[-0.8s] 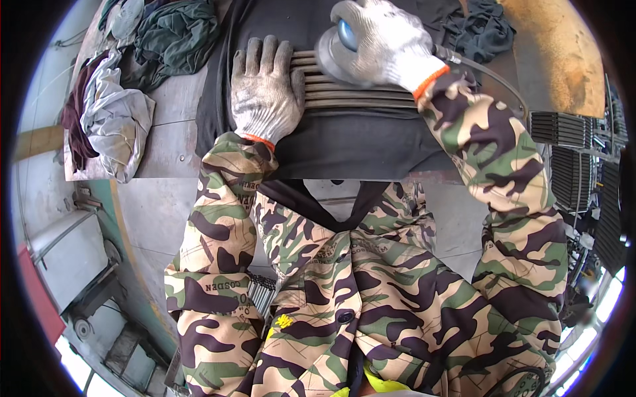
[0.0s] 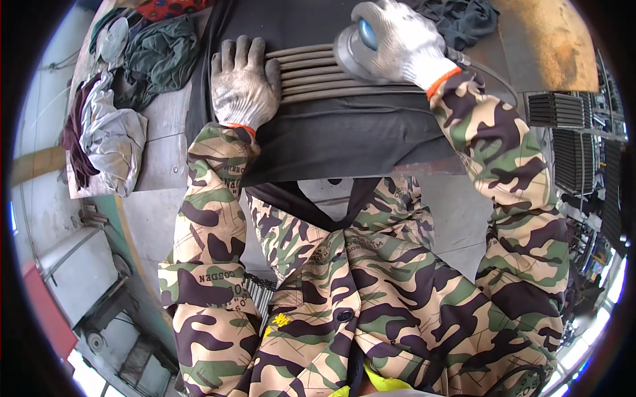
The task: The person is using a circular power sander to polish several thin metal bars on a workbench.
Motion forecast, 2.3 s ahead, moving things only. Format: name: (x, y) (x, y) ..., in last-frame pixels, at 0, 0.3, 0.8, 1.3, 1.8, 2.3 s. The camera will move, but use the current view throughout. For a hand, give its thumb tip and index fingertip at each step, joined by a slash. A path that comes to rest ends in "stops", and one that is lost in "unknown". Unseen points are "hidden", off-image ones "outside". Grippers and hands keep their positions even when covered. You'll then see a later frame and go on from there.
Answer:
blue and silver circular power sander: (366, 47) (367, 51) (369, 69) (392, 57) (406, 72) (396, 48)
right hand: (356, 43)/(363, 22) (355, 51)/(359, 27) (357, 58)/(358, 34) (384, 50)/(384, 25) (398, 61)/(401, 39) (388, 48)/(388, 25)

